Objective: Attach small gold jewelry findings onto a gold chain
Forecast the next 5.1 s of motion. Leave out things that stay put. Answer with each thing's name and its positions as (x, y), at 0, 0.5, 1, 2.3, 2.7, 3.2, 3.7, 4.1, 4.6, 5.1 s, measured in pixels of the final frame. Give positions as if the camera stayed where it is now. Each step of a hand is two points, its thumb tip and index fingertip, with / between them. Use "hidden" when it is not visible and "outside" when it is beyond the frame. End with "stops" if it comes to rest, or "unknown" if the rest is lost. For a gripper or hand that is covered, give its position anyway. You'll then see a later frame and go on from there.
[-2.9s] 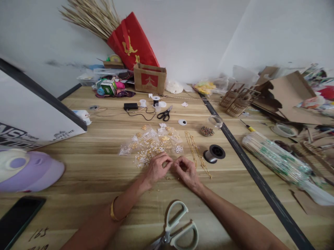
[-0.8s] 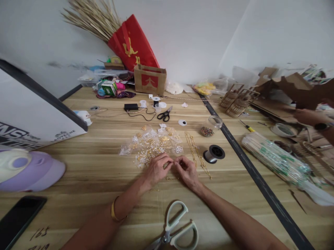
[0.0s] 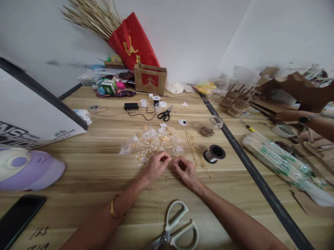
right hand: (174, 164)/(175, 166) (174, 163)/(173, 165) (174, 164)/(172, 161) (186, 154)/(183, 155) (187, 152)/(184, 153) (173, 167)/(174, 161) (176, 162)/(175, 164) (174, 165)/(172, 167) stops

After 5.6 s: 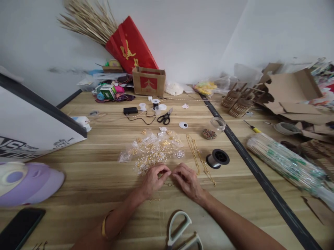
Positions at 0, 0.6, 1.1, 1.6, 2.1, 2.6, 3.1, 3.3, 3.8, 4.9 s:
left hand: (171, 172)/(170, 176) (168, 174)/(169, 178) (157, 161)/(159, 163) (151, 160)/(153, 162) (151, 159)/(155, 160) (155, 161)/(157, 163) (157, 161)/(158, 163) (159, 164)/(160, 164) (159, 164)/(161, 164) (155, 160)/(157, 161)

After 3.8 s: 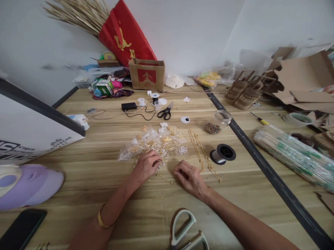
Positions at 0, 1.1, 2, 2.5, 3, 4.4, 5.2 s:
left hand: (160, 162)/(163, 162) (156, 158)/(158, 158) (153, 156)/(156, 156) (157, 160)/(161, 161) (158, 161)/(159, 162) (158, 162)/(160, 165) (159, 160)/(160, 161)

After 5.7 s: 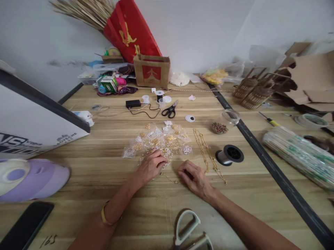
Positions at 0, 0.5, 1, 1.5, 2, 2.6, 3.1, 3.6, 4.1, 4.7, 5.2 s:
thin beaded gold chain: (171, 180) (170, 180) (171, 180) (171, 181) (171, 180) (173, 179) (173, 179) (173, 180) (171, 180) (176, 180) (178, 180)
left hand: (165, 162)/(169, 164) (167, 163)/(168, 165) (168, 164)/(170, 164) (169, 163)/(170, 165) (167, 163)/(168, 165) (168, 160)/(174, 157) (164, 155)/(168, 154) (154, 155)/(157, 156) (159, 154)/(162, 156) stops
right hand: (181, 172)/(180, 175) (181, 172)/(180, 175) (181, 172)/(180, 175) (181, 172)/(180, 175) (181, 171)/(180, 175) (181, 171)/(180, 175) (182, 171)/(180, 175) (182, 171)/(181, 175) (182, 171)/(181, 175) (187, 163)/(187, 166) (189, 161)/(189, 163)

